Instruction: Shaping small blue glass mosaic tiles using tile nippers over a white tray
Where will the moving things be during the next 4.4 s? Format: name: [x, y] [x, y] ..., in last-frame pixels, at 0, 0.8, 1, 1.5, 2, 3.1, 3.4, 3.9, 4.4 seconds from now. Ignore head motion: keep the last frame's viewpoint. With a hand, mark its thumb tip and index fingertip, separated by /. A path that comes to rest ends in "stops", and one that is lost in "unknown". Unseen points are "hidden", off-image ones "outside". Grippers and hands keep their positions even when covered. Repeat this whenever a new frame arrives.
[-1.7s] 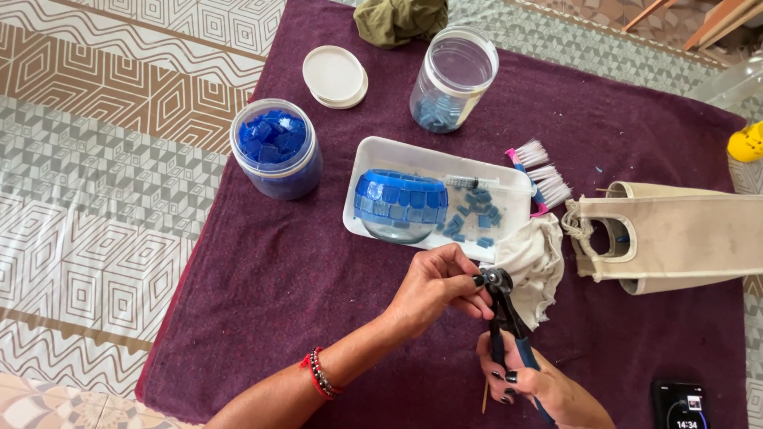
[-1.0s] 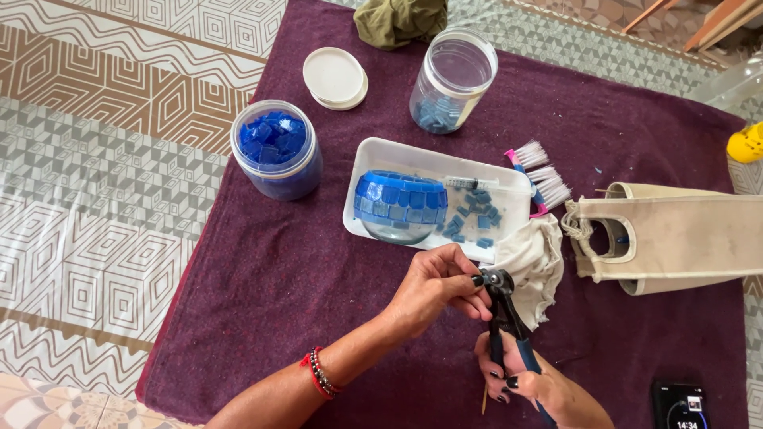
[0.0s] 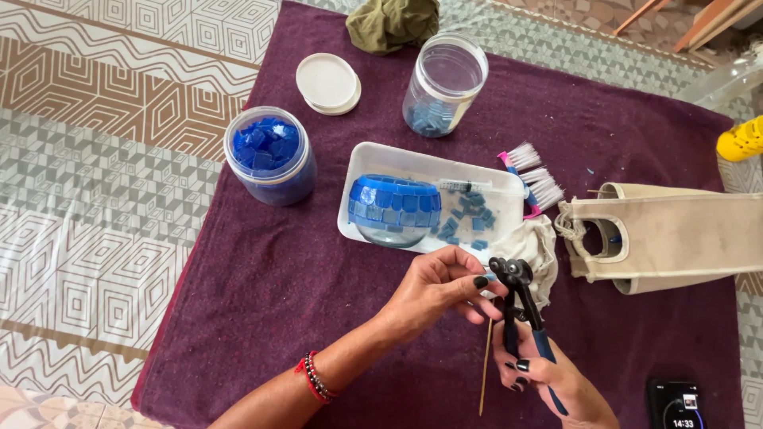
black tile nippers with blue handles: [521, 312] [519, 318] [520, 317] [518, 317] [520, 315] [519, 312] [519, 312] [511, 319] [505, 316]
small light blue glass tile: [490, 278] [480, 273] [483, 274] [483, 276] [489, 280] [476, 268] stops
left hand: [483, 278]/[480, 276] [467, 287]/[493, 269] [463, 281]/[494, 267] [482, 279]/[481, 273] [481, 282]/[483, 281] [475, 271]/[475, 263] [479, 271]/[477, 271] [483, 276]/[473, 274] [475, 280]/[466, 273]
right hand: [518, 364]/[492, 345] [523, 370]/[485, 344] [524, 367]/[483, 343] [523, 368]/[481, 339] [521, 367]/[487, 346] [520, 365]/[486, 350] [520, 362]/[488, 345] [508, 369]/[494, 360] [500, 365]/[479, 356]

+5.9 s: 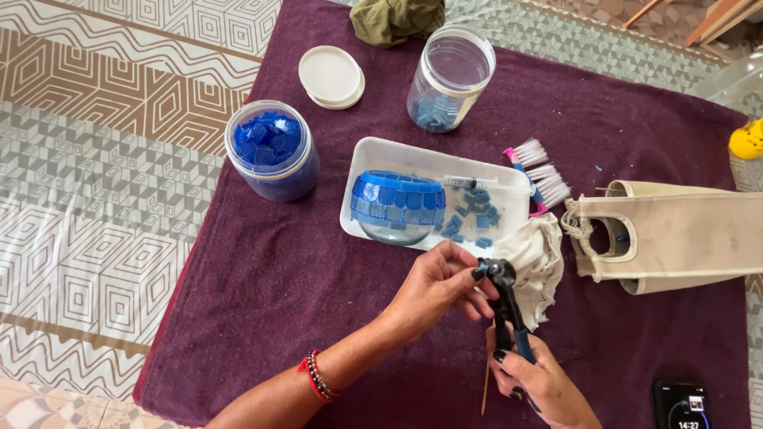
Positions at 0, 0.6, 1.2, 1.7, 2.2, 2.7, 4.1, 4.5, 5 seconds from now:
left hand: [478, 267]/[471, 267] [483, 271]/[488, 268] [484, 275]/[480, 269] [483, 273]/[479, 257] [482, 273]/[483, 270] [481, 274]/[483, 271] [483, 279]/[483, 277] stops
right hand: [496, 349]/[482, 351] [512, 358]/[492, 346] [508, 362]/[485, 347] [522, 367]/[489, 351] [517, 372]/[487, 353] [507, 366]/[491, 362] [503, 364]/[491, 366] [515, 366]/[489, 363] [512, 358]/[489, 359]

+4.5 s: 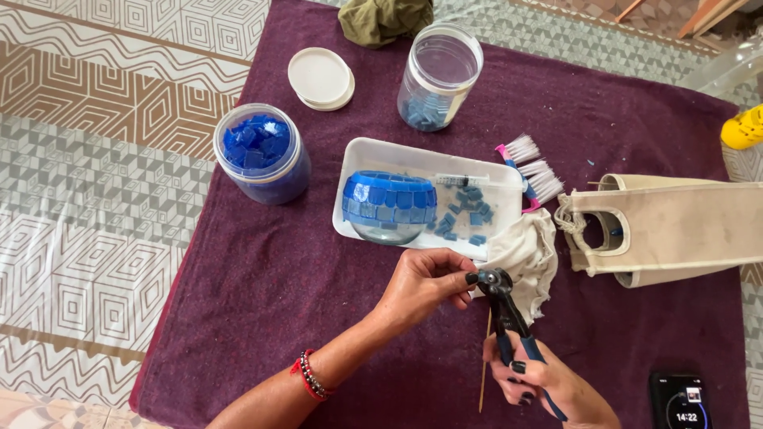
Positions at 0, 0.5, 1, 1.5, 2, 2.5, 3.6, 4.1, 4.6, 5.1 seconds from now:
black tile nippers with blue handles: [505, 317] [506, 317] [505, 315] [504, 315] [518, 311] [520, 308] [506, 318] stops
left hand: [476, 277]/[476, 275] [475, 275]/[477, 275] [474, 272]/[475, 272] [473, 271]/[473, 271] [475, 275]/[478, 272] [476, 278]/[481, 249] [475, 272]/[467, 274] [475, 274]/[466, 276] [474, 274]/[466, 276] [475, 274]/[472, 275]
right hand: [511, 362]/[486, 360] [508, 354]/[486, 356] [502, 361]/[484, 358] [505, 355]/[485, 349] [522, 348]/[492, 351] [519, 346]/[493, 340] [515, 373]/[478, 347] [510, 373]/[468, 330] [511, 376]/[468, 330] [511, 369]/[466, 333]

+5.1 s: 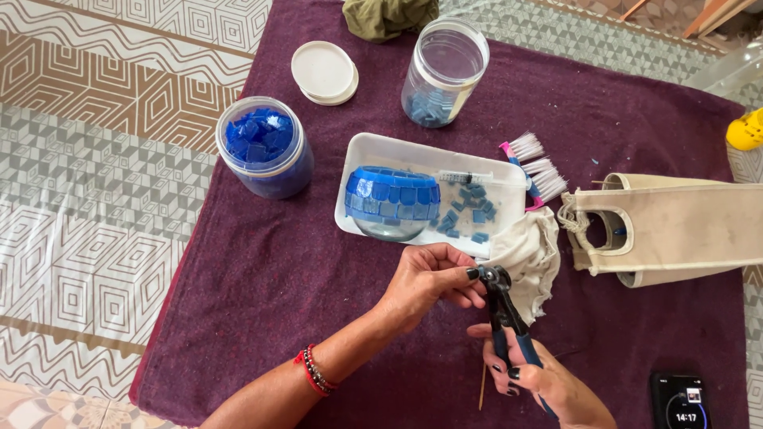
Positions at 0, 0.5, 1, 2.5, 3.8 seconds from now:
black tile nippers with blue handles: [503, 317] [506, 314] [504, 317] [529, 303] [539, 295]
left hand: [477, 271]/[474, 273] [476, 269]/[471, 271] [479, 273]/[469, 275] [481, 277]/[484, 262] [478, 268]/[486, 262]
right hand: [512, 367]/[467, 330] [513, 367]/[465, 333] [509, 374]/[462, 328] [520, 349]/[495, 312] [547, 324]/[549, 287]

